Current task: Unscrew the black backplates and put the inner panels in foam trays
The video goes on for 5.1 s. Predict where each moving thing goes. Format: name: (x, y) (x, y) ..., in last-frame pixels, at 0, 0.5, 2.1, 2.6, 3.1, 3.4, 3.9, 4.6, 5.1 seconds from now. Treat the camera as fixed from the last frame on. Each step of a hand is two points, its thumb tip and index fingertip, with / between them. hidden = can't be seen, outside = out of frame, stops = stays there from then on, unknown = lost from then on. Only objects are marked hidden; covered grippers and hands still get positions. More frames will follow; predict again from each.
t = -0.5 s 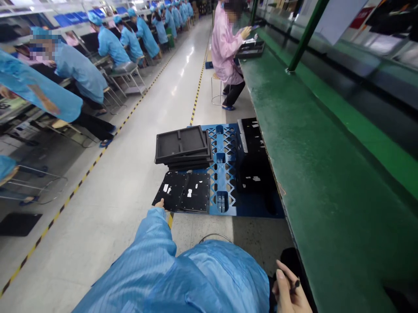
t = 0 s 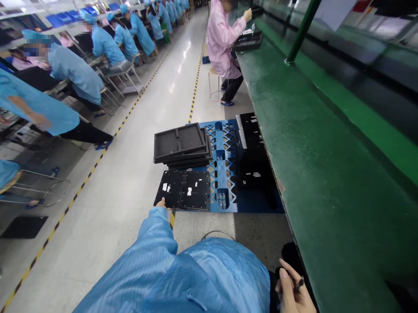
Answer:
foam tray holding two silver panels: hidden outside hidden outside outside outside (414, 308) (310, 165) (295, 157)
small screwdriver: (298, 285) (301, 300) hidden hidden hidden hidden hidden (360, 284) outside
right hand: (281, 270)/(280, 262) (293, 287)/(284, 274) unknown

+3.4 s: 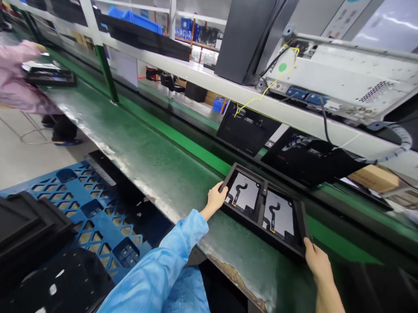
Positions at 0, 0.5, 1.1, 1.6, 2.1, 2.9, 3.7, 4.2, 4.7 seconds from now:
foam tray holding two silver panels: (263, 206) (223, 199) (166, 165) (158, 163) (165, 168) stops
small screwdriver: hidden hidden (205, 211) (247, 242) (264, 247) (280, 259) (280, 259) (280, 259) hidden
empty black foam tray: (391, 291) (391, 291) (391, 291) (391, 291) (391, 291) outside (290, 231) (264, 222) (261, 202)
left hand: (225, 188)/(224, 182) (184, 180)/(186, 177) (139, 165)/(135, 164) (157, 174)/(141, 170) (221, 264)/(231, 249) (266, 264)/(274, 255) unknown
right hand: (304, 239)/(300, 244) (264, 226)/(259, 229) (205, 211)/(204, 205) (244, 234)/(242, 224) (272, 254)/(270, 243) outside (234, 232)/(247, 219) (256, 247)/(254, 235) (245, 213)/(244, 208)

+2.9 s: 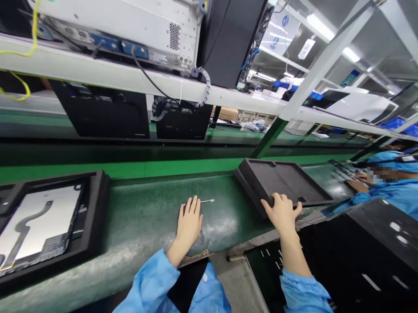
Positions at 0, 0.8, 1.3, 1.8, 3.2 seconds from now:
small screwdriver: (203, 202) (203, 202) (203, 202) hidden (219, 222)
empty black foam tray: (287, 183) (192, 181) (180, 187) (172, 172) (157, 176)
right hand: (266, 198)/(270, 197) (153, 225)/(158, 202) (184, 212)/(178, 204) (164, 193)/(162, 189) (229, 224)/(229, 226)

